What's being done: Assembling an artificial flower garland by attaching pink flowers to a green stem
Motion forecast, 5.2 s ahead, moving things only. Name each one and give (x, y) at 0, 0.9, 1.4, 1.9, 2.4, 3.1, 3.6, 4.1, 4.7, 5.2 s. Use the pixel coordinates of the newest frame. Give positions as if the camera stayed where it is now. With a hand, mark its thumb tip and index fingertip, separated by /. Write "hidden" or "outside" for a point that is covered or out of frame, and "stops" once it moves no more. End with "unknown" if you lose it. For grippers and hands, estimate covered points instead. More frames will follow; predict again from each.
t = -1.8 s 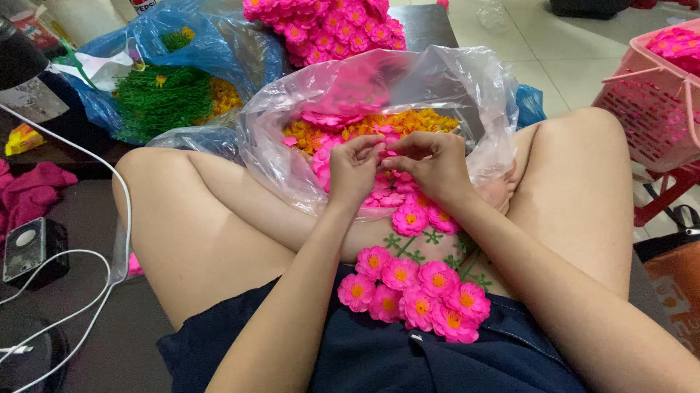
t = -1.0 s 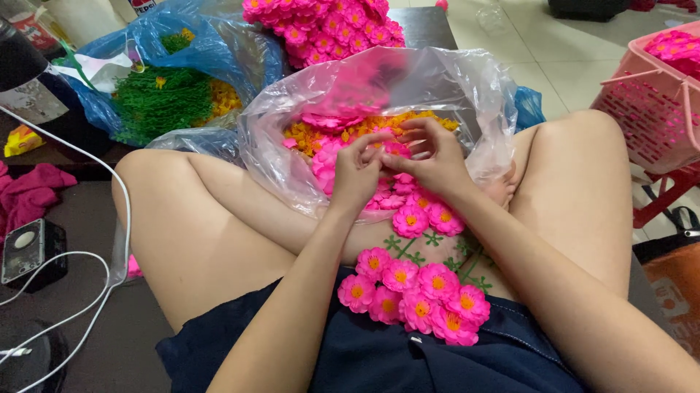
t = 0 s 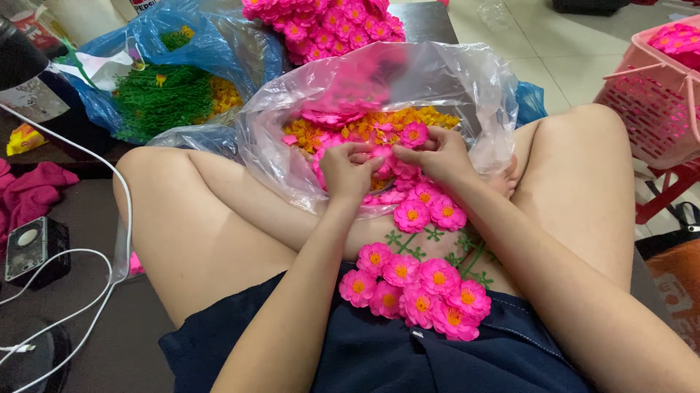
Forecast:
pink flower with yellow center: (413, 135) (432, 135) (434, 131) (432, 132) (434, 133) (400, 162) (423, 142) (422, 129) (391, 149) (392, 147)
pink petal layer: (381, 159) (391, 155) (396, 154) (397, 154) (362, 145) (368, 157) (390, 166) (375, 150) hidden hidden
left hand: (378, 157)/(365, 146) (399, 156)/(389, 147) (396, 144)/(391, 140) (397, 145)/(395, 142) (352, 137)/(354, 138) (375, 159)/(371, 145) (391, 145)/(383, 144) (372, 143)/(371, 141) (382, 138)/(383, 136) (384, 139)/(385, 136)
right hand: (396, 154)/(402, 140) (397, 146)/(417, 141) (399, 141)/(420, 140) (395, 142)/(417, 139) (399, 140)/(418, 140) (392, 204)/(395, 178) (390, 168)/(405, 150) (410, 122)/(407, 130) (385, 162)/(398, 151) (389, 159)/(401, 152)

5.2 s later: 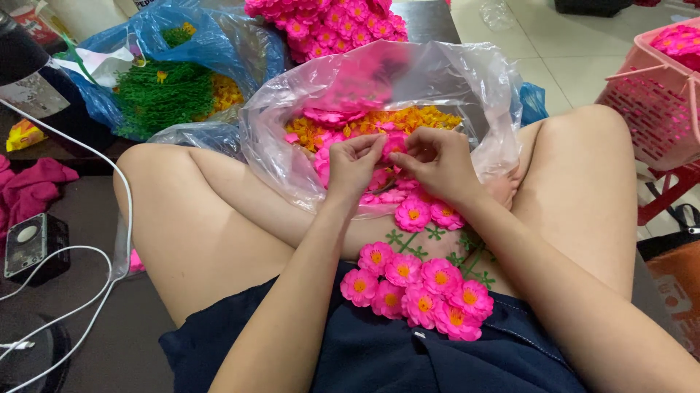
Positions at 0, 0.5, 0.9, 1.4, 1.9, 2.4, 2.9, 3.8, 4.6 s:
green stem with pink flowers: (421, 269) (421, 269) (421, 269) (421, 269) (421, 269) (429, 264) (416, 231) (411, 220) (419, 221)
pink flower with yellow center: (394, 145) (393, 146) (394, 144) (396, 142) (421, 130) (453, 133) (467, 126) (411, 186) (414, 190)
left hand: (386, 137)/(387, 134) (389, 139)/(391, 134) (392, 140)/(393, 136) (387, 133)/(390, 137) (400, 153)/(396, 156) (444, 233)/(420, 206) (412, 202)/(401, 189) (399, 187)/(401, 171) (402, 189)/(413, 177)
right hand: (391, 157)/(403, 150) (389, 159)/(401, 152) (393, 154)/(405, 151) (390, 142)/(410, 148) (409, 123)/(416, 119) (443, 134)/(452, 122) (455, 129)/(468, 110) (411, 191)/(420, 183) (413, 190)/(427, 177)

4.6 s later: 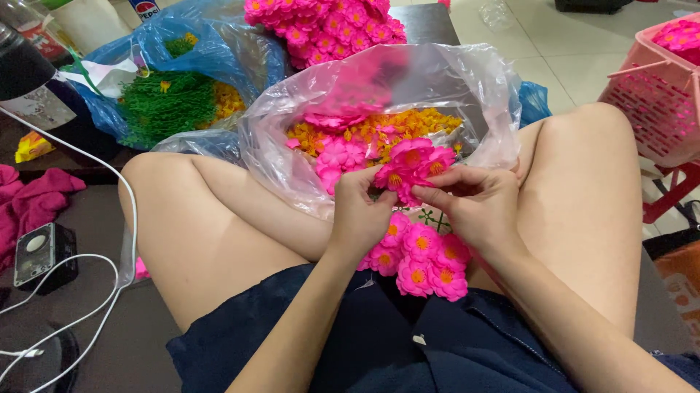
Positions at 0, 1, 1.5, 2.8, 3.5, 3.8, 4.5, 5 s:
green stem with pink flowers: (417, 222) (438, 265) (431, 263) stops
left hand: (400, 190)/(410, 177) (438, 247)/(435, 196) (403, 210)/(389, 191) (380, 152)/(377, 151) (390, 153)/(386, 155) (391, 147)/(394, 134) (406, 164)/(401, 143) (390, 144)/(398, 146)
right hand: (410, 190)/(424, 178) (362, 132)/(355, 132) (345, 129)/(346, 131) (404, 156)/(407, 149) (402, 156)/(402, 153) (402, 150)/(402, 151) (402, 153)/(404, 152) (395, 153)/(396, 154)

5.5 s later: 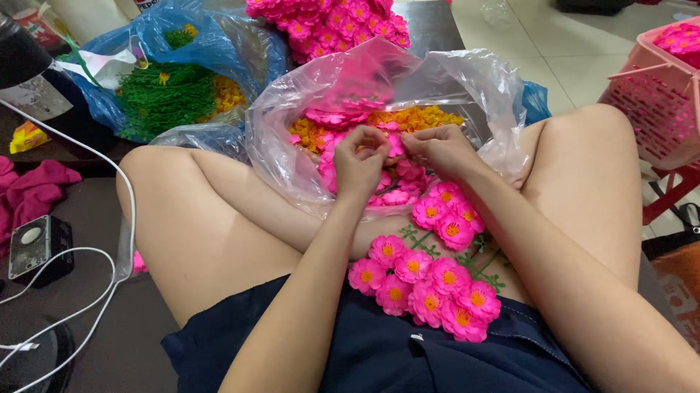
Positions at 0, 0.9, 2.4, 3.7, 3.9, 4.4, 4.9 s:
pink flower with yellow center: (395, 144) (391, 141) (397, 141) (412, 134) (411, 134) (410, 132) (386, 142)
left hand: (388, 144)/(385, 137) (391, 130)/(391, 146) (392, 139)/(377, 131) (366, 133)/(363, 132) (387, 133)/(368, 121) (393, 139)/(386, 132) (375, 139)/(372, 136)
right hand: (402, 140)/(402, 142) (391, 150)/(389, 134) (396, 145)/(402, 140) (401, 134)/(412, 143) (399, 139)/(411, 145) (400, 143)/(409, 151) (396, 148)/(396, 138)

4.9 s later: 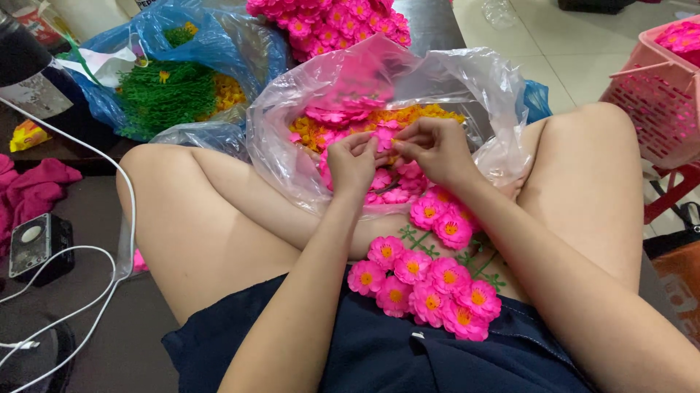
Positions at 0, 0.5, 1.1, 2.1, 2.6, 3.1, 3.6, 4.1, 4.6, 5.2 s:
pink flower with yellow center: (386, 140) (388, 142) (397, 140) (420, 127) (415, 130) (407, 137) (416, 135) (417, 134) (417, 133) (387, 148)
pink petal layer: hidden hidden hidden hidden (378, 153) (391, 153) (398, 154) (393, 152) (373, 147) hidden
left hand: (375, 136)/(372, 134) (389, 138)/(390, 131) (392, 142)/(399, 131) (404, 203)/(399, 192) (392, 153)/(384, 163) (381, 132)/(388, 166) (399, 146)/(386, 143) (393, 143)/(381, 134) (378, 141)/(366, 128) (372, 140)/(358, 138)
right hand: (396, 146)/(396, 136) (394, 143)/(395, 134) (397, 142)/(401, 136) (429, 114)/(427, 112) (421, 124)/(422, 122) (393, 157)/(400, 136) (402, 151)/(412, 135) (400, 145)/(411, 132) (398, 143)/(413, 131) (385, 156)/(386, 141)

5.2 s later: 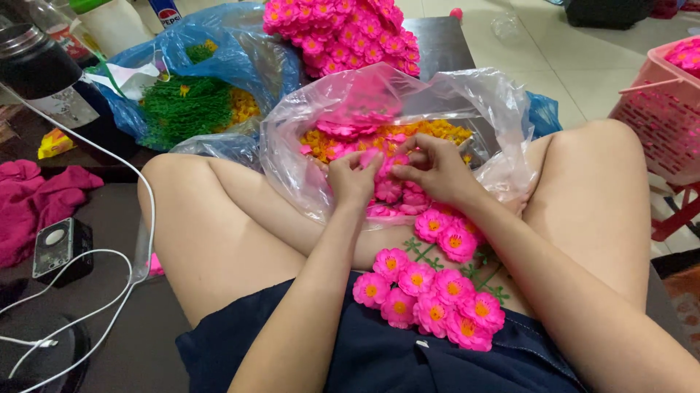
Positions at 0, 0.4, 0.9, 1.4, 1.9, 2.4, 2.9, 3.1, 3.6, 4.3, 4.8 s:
pink flower with yellow center: (396, 163) (396, 161) (394, 160) (395, 159) (399, 162) (402, 157) (424, 152) (421, 153) (417, 153) (423, 150) (435, 148)
left hand: (382, 154)/(368, 152) (391, 153)/(387, 154) (393, 151)/(387, 151) (393, 152)/(389, 146) (397, 155)/(397, 146) (385, 150)/(389, 140) (394, 199)/(389, 178) (386, 198)/(389, 189) (390, 160)/(394, 161) (400, 161)/(386, 154) (381, 160)/(371, 150)
right hand: (394, 170)/(396, 156) (396, 175)/(399, 163) (398, 164)/(402, 156) (395, 164)/(401, 156) (399, 159)/(404, 152) (392, 160)/(394, 149) (416, 147)/(421, 147) (417, 147)/(416, 147) (403, 171)/(410, 153) (405, 165)/(417, 152) (423, 160)/(436, 148)

